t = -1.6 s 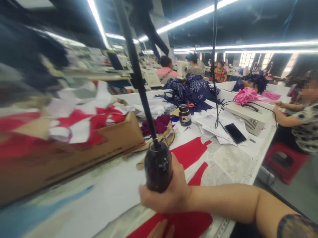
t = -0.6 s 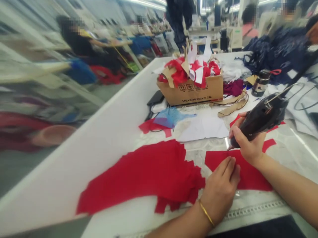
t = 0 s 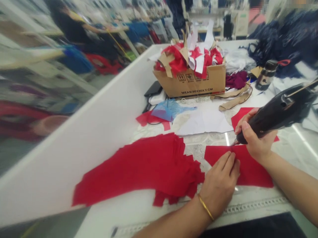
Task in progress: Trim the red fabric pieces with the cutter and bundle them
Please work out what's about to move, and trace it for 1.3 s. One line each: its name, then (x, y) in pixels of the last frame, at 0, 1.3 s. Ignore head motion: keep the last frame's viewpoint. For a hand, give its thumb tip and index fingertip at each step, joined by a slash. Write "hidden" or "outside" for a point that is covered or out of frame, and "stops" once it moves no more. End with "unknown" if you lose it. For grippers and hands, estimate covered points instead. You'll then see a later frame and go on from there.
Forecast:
black electric cutter: (275, 114) (316, 110)
right hand: (239, 121)/(244, 117) (276, 115)/(282, 110)

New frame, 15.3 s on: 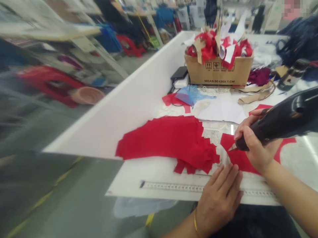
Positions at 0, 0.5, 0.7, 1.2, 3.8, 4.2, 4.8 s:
black electric cutter: (280, 121) (277, 118) (284, 133) (291, 134) outside stops
red fabric piece: (247, 159) (246, 159) (245, 159) (245, 158) (198, 137) (175, 144) (169, 140)
left hand: (239, 189)/(242, 174) (239, 188)/(241, 173) (240, 187)/(241, 172) (236, 190)/(240, 176) (160, 140)/(160, 137) (123, 128)/(125, 132) (131, 158)/(139, 149)
right hand: (240, 127)/(253, 115) (235, 126)/(245, 120) (244, 134)/(255, 122) (252, 135)/(263, 124) (259, 125)/(260, 127) (215, 141)/(209, 147) (215, 170)/(215, 172)

